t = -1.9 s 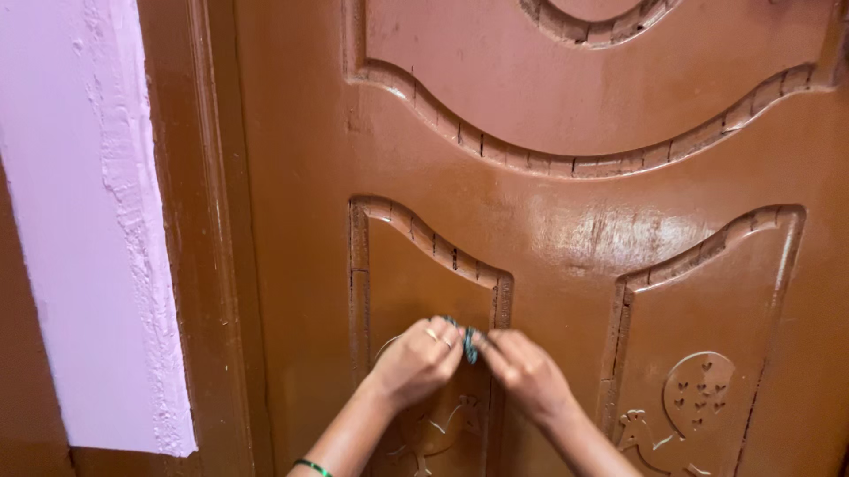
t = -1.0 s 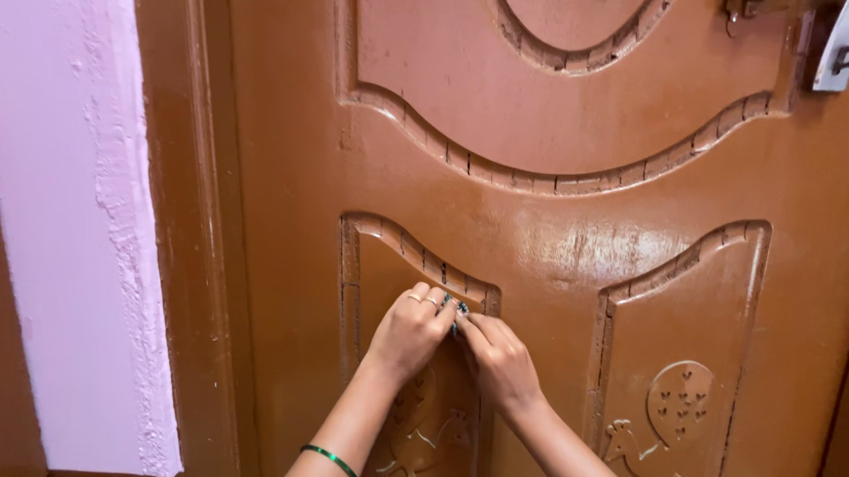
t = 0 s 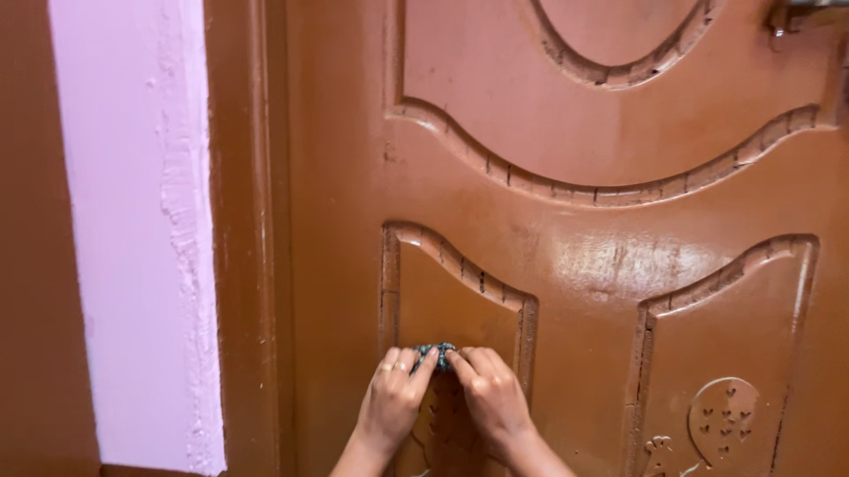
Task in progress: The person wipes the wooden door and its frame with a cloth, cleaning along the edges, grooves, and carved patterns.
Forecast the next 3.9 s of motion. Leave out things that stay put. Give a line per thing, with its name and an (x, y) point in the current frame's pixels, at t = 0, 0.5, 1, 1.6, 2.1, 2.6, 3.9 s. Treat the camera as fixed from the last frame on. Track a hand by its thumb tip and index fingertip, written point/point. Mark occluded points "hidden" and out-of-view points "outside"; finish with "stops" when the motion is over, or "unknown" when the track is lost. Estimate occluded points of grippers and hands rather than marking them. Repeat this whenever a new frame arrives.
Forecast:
green patterned cloth: (436, 355) (414, 343) (398, 295) (381, 367) (347, 277) (363, 287) (376, 222)
left hand: (418, 374)/(430, 348) (403, 369)/(411, 342) (381, 311)/(382, 300) (361, 376)/(368, 373) (353, 319)/(359, 279) (353, 301)/(351, 260) (370, 262)/(371, 222)
right hand: (467, 373)/(454, 351) (439, 361)/(428, 338) (418, 318)/(408, 299) (404, 372)/(402, 368) (384, 310)/(374, 269) (381, 332)/(377, 287) (381, 329)/(383, 290)

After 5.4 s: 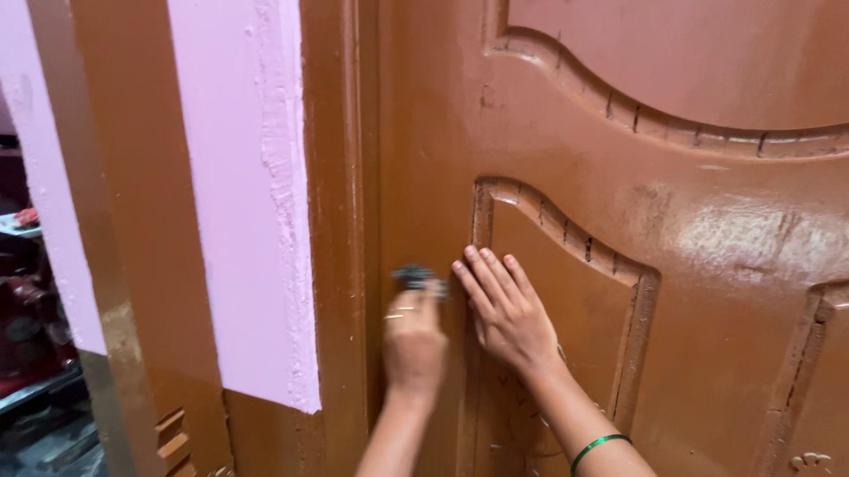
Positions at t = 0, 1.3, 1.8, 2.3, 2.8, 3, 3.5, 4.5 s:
green patterned cloth: (417, 280) (384, 211) (358, 227) (342, 242) (352, 315) (350, 223) (345, 253) (355, 355)
left hand: (420, 305)/(426, 279) (362, 235)/(370, 205) (335, 242)/(346, 232) (326, 244)/(331, 229) (339, 330)/(343, 317) (339, 231)/(335, 236) (332, 281)/(331, 252) (341, 378)/(350, 364)
right hand: (477, 298)/(463, 257) (394, 233)/(393, 202) (383, 234)/(359, 217) (363, 242)/(349, 221) (376, 327)/(358, 309) (372, 238)/(357, 218) (364, 268)/(350, 251) (372, 379)/(357, 362)

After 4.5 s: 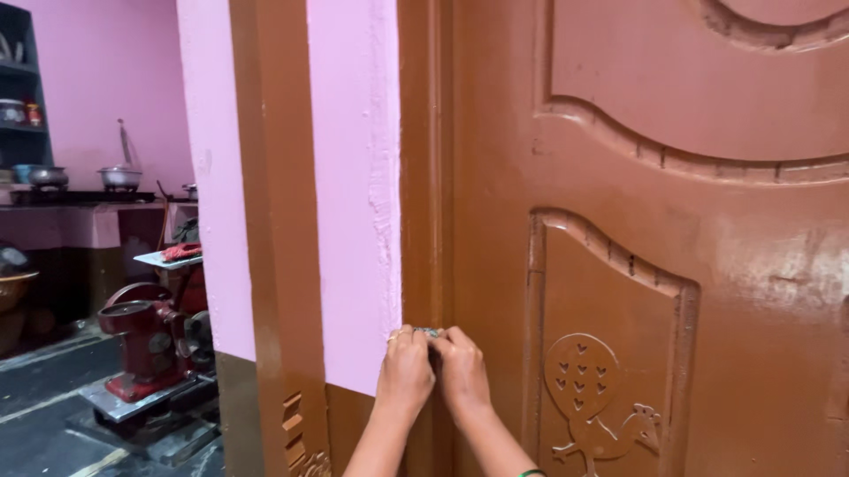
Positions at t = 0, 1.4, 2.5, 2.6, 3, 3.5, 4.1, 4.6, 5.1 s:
green patterned cloth: (428, 334) (455, 334) (465, 274) (466, 290) (462, 335) (447, 356) (438, 325) (436, 395) (437, 373)
left hand: (418, 350)/(424, 341) (443, 349)/(445, 332) (458, 275)/(453, 268) (457, 296)/(452, 282) (452, 350)/(447, 330) (442, 374)/(445, 349) (435, 334)/(441, 318) (432, 403)/(439, 387) (435, 387)/(432, 377)
right hand: (440, 353)/(430, 339) (456, 350)/(454, 335) (467, 271)/(467, 269) (467, 286)/(466, 284) (461, 343)/(463, 333) (456, 363)/(455, 355) (458, 333)/(454, 326) (453, 391)/(451, 387) (451, 372)/(442, 351)

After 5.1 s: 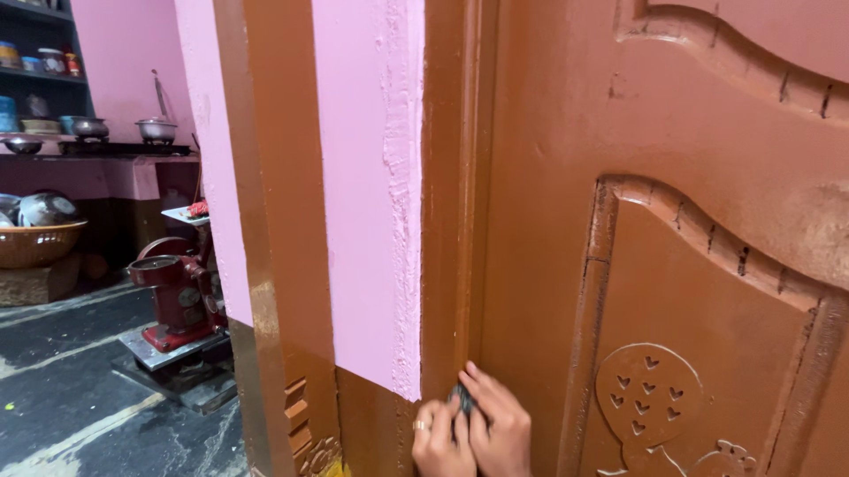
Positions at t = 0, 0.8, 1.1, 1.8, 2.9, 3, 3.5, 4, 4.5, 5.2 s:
green patterned cloth: (460, 397) (453, 421) (448, 388) (436, 402) (452, 435) (449, 429) (458, 433) (457, 421) (452, 404) (446, 443)
left hand: (458, 412)/(454, 399) (452, 441)/(448, 441) (446, 410)/(434, 381) (427, 411)/(425, 391) (455, 449)/(455, 430) (447, 446)/(448, 429) (460, 449)/(461, 431) (455, 444)/(456, 420) (442, 421)/(449, 397) (437, 459)/(443, 445)
right hand: (477, 400)/(466, 373) (467, 432)/(457, 415) (473, 410)/(459, 383) (454, 441)/(465, 395) outside/(458, 443) outside/(455, 445) outside/(459, 449) outside/(453, 449) outside/(456, 456) (453, 476)/(463, 425)

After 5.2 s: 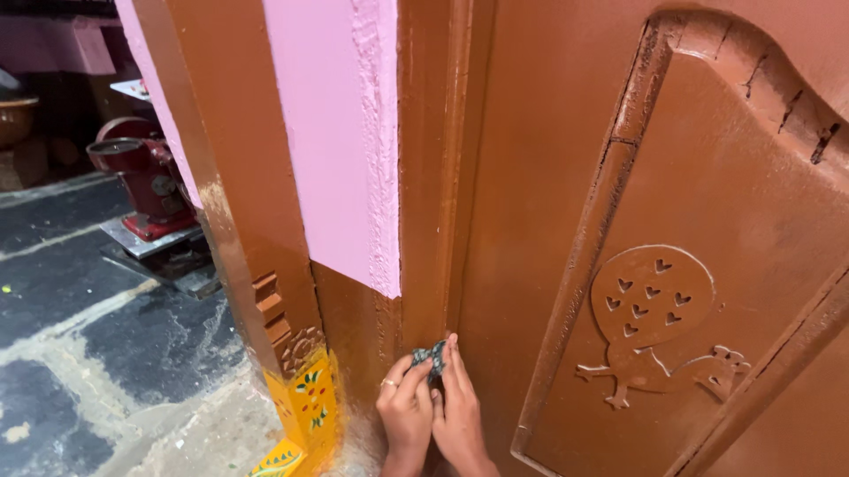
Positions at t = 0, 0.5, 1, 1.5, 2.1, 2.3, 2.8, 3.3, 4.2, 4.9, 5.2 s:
green patterned cloth: (430, 359) (411, 347) (407, 348) (403, 394) (427, 395) (425, 381) (415, 406) (435, 393) (426, 389) (452, 403) (455, 353)
left hand: (420, 374)/(427, 361) (407, 367)/(415, 348) (406, 398)/(407, 357) (415, 410)/(407, 390) (431, 432)/(421, 402) (427, 436)/(413, 396) (426, 424)/(415, 414) (451, 440)/(440, 412) (441, 430)/(433, 403) (432, 430)/(430, 406) (435, 426)/(434, 409)
right hand: (438, 390)/(448, 341) (426, 396)/(424, 365) (422, 398)/(420, 363) (418, 416)/(410, 399) (423, 419)/(419, 395) (426, 409)/(417, 385) (420, 421)/(418, 406) (440, 407)/(437, 391) (442, 387)/(438, 370) (458, 392)/(465, 381) (465, 345)/(468, 337)

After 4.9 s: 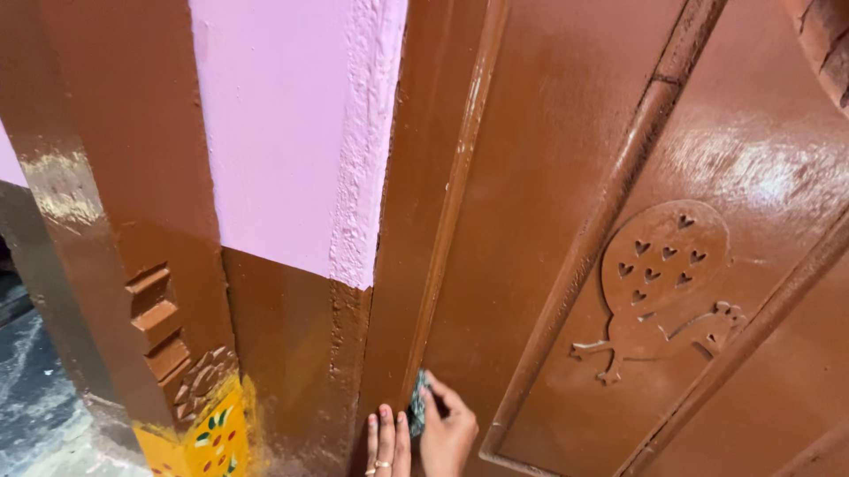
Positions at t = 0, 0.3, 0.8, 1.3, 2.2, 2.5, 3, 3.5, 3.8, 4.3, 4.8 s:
green patterned cloth: (419, 403) (431, 347) (448, 275) (416, 398) (406, 429) (428, 344) (405, 428) (404, 429) (403, 408) (387, 416) (413, 406)
left hand: (399, 439)/(393, 410) (400, 432)/(397, 412) (404, 427)/(397, 409) (399, 426)/(396, 402) (398, 446)/(376, 396) (387, 446)/(369, 387) (383, 440)/(354, 380) (384, 443)/(362, 379) (384, 438)/(366, 382) (385, 425)/(362, 383) (400, 427)/(398, 408)
right hand: (426, 389)/(431, 373) (442, 335)/(444, 325) (455, 275)/(460, 247) (419, 395)/(423, 371) (410, 424)/(415, 405) (437, 349)/(440, 326) (413, 418)/(417, 403) (413, 424)/(415, 408) (415, 414)/(417, 396) (396, 421)/(401, 402) (416, 423)/(418, 404)

